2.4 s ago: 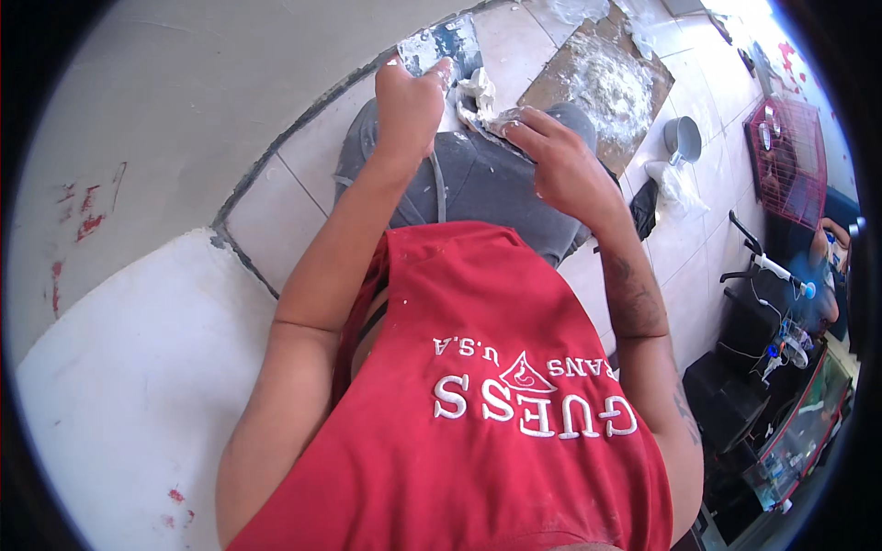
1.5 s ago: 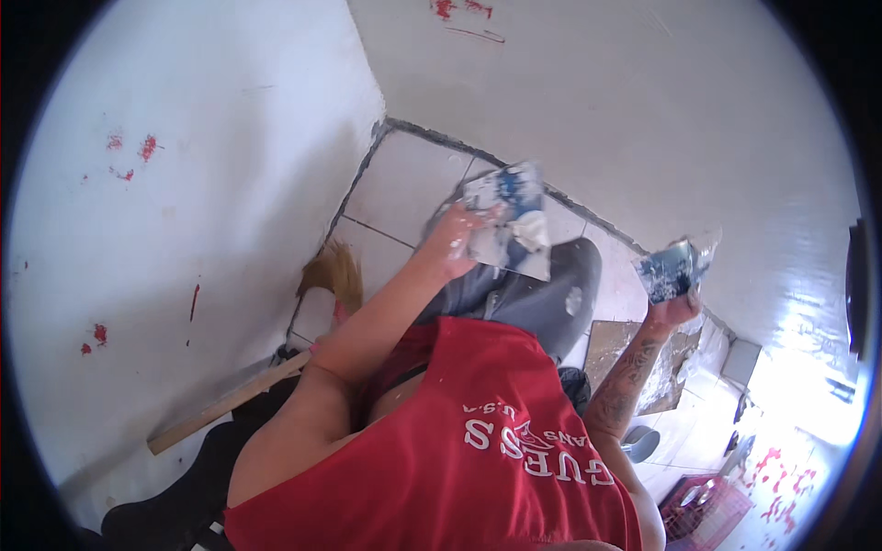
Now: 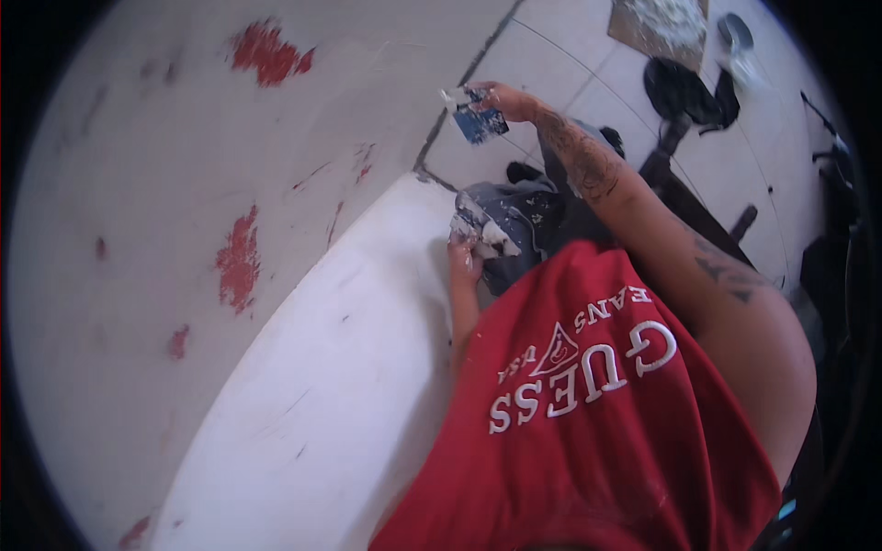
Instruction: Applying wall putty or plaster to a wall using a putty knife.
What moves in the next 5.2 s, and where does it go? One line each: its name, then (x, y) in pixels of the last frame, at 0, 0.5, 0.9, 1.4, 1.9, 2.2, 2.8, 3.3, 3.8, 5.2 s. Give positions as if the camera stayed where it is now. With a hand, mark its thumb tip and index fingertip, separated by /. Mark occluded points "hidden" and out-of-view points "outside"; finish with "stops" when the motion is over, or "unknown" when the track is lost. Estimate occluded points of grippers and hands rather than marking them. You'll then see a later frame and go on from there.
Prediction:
wide blue steel putty scraper: (485, 227) (490, 246) (488, 237) (528, 233) (525, 226) (522, 224) stops
smaller dark steel putty scraper: (475, 114) (505, 130) (432, 138) (407, 139) (398, 134) (395, 127) (410, 144) (403, 128) (392, 124) (374, 136)
left hand: (478, 236)/(473, 220) (488, 244)/(476, 231) (495, 239)/(473, 226) (515, 232)/(493, 217) (522, 227)/(499, 212) (522, 225)/(498, 209) stops
right hand: (480, 115)/(471, 106) (518, 130)/(505, 123) (438, 136)/(436, 121) (409, 139)/(411, 125) (395, 136)/(408, 119) (386, 138)/(402, 121) (406, 147)/(414, 129) (401, 129)/(406, 115) (389, 135)/(397, 118) (374, 152)/(386, 131)

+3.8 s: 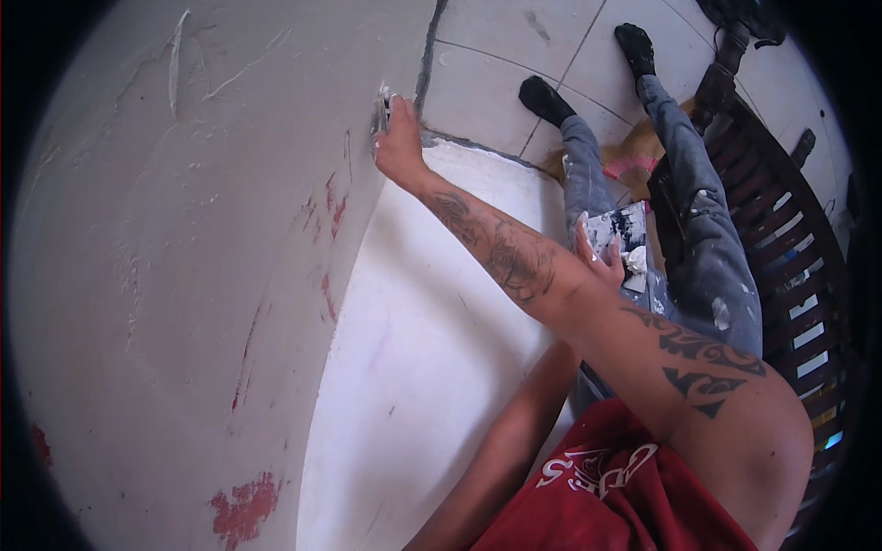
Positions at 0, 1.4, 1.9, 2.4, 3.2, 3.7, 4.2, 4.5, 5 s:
wide blue steel putty scraper: (617, 241) (617, 234) (616, 234) (614, 234) (611, 231) (567, 211) outside outside outside
smaller dark steel putty scraper: (384, 114) (364, 147) (404, 94) (361, 154) (372, 119) (737, 255) hidden hidden hidden
right hand: (385, 133)/(389, 102) (372, 174)/(380, 131) (403, 98)/(409, 75) (365, 186)/(375, 141) (368, 145)/(382, 108) (756, 313)/(771, 177) unknown

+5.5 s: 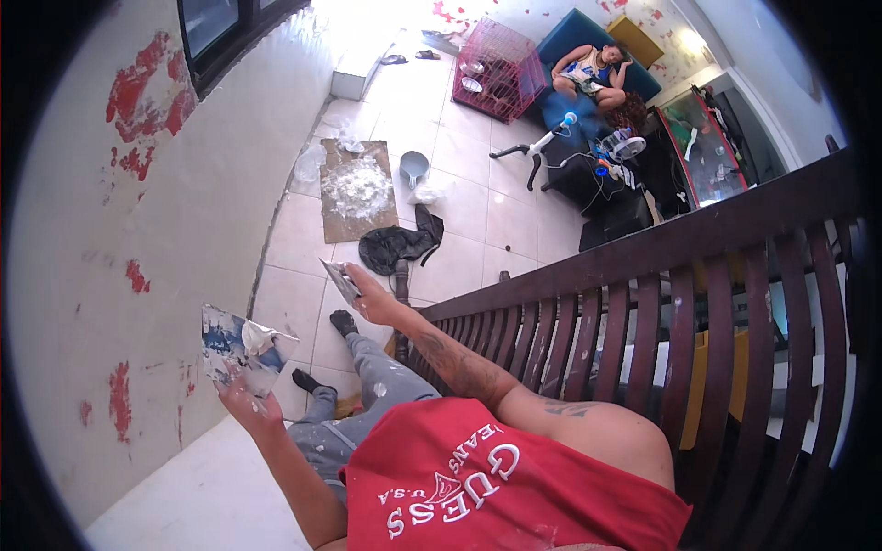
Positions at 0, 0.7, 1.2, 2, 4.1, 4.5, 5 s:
wide blue steel putty scraper: (243, 350) (244, 352) (239, 353) (232, 355) (230, 358) stops
smaller dark steel putty scraper: (340, 282) (346, 290) (344, 287) (326, 282) (273, 359) (276, 373) (289, 380)
left hand: (236, 367)/(220, 349) (232, 367)/(218, 351) (228, 367)/(220, 353) (225, 369)/(219, 355) (230, 361)/(221, 351) (226, 369)/(221, 363) (218, 367)/(211, 361)
right hand: (359, 299)/(347, 264) (358, 307)/(348, 271) (355, 305)/(344, 269) (345, 305)/(331, 265) (306, 348)/(268, 346) (304, 385)/(274, 371) (319, 377)/(287, 376)

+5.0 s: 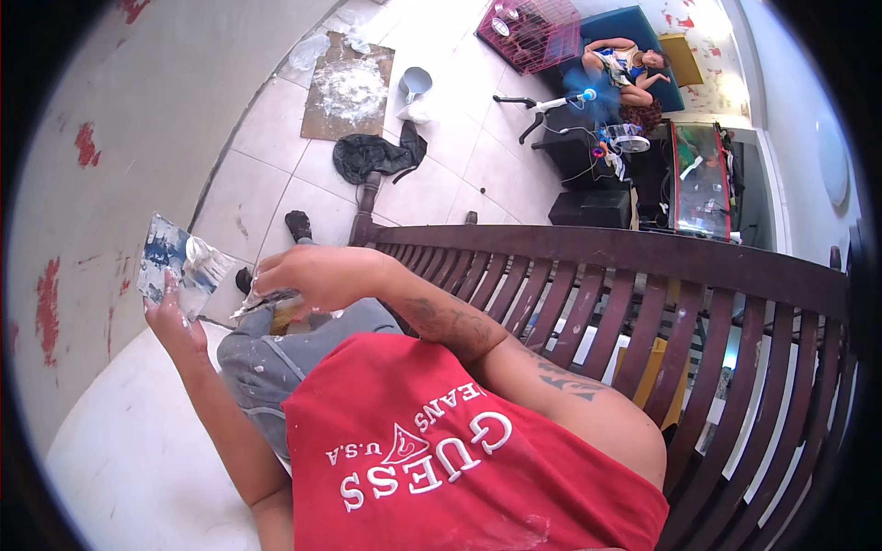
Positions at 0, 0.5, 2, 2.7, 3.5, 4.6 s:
wide blue steel putty scraper: (182, 267) (225, 301) (249, 295) hidden hidden (245, 292)
smaller dark steel putty scraper: (265, 302) (223, 193) (159, 251) (171, 256) (157, 249) (164, 252)
left hand: (168, 272)/(159, 263) (225, 307)/(213, 299) (240, 307)/(227, 303) unknown
right hand: (306, 302)/(263, 296) (248, 208)/(233, 166) (158, 258)/(165, 245) (167, 258)/(172, 249) (154, 258)/(161, 241) (163, 258)/(168, 244)

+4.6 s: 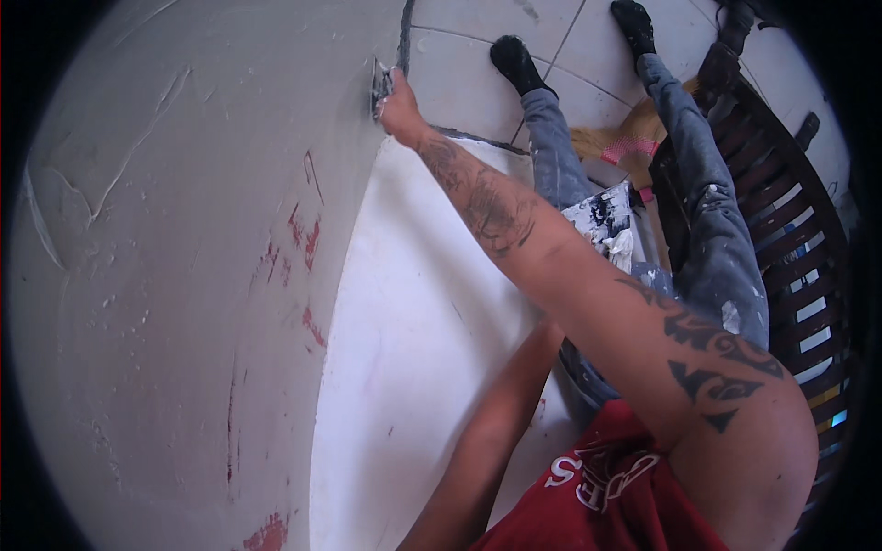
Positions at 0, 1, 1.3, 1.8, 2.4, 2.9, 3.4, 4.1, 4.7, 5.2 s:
wide blue steel putty scraper: (601, 223) (602, 268) hidden hidden hidden outside (640, 276) (631, 267) (630, 263) (629, 258)
smaller dark steel putty scraper: (382, 90) (778, 438) hidden hidden hidden outside (717, 425) (410, 159) (380, 201) (393, 142)
left hand: (587, 234)/(561, 219) (586, 267)/(553, 238) outside unknown
right hand: (382, 102)/(385, 73) (791, 451)/(825, 430) unknown

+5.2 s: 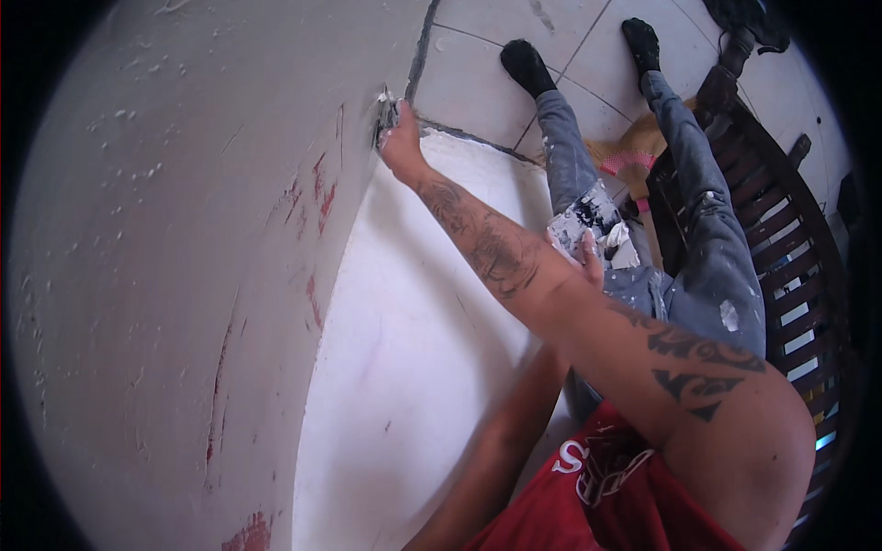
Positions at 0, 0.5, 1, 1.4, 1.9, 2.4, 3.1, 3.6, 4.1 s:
wide blue steel putty scraper: (593, 226) (591, 224) (589, 223) (589, 222) (595, 222) (590, 223) (592, 222) (586, 217) (720, 539)
smaller dark steel putty scraper: (386, 120) (360, 165) (390, 104) (358, 161) (401, 99) (360, 158) (391, 98) (397, 279) hidden
left hand: (586, 236)/(546, 231) (589, 232)/(554, 220) (588, 234)/(542, 226) (587, 231)/(552, 220) (575, 239)/(540, 232) (588, 232)/(554, 224) (586, 235)/(545, 229) (583, 226)/(541, 218) (691, 547)/(688, 519)
right hand: (385, 135)/(392, 101) (361, 198)/(372, 151) (390, 123)/(394, 93) (366, 201)/(375, 153) (397, 111)/(403, 83) (366, 194)/(373, 146) (391, 117)/(402, 83) (412, 308)/(401, 243) unknown

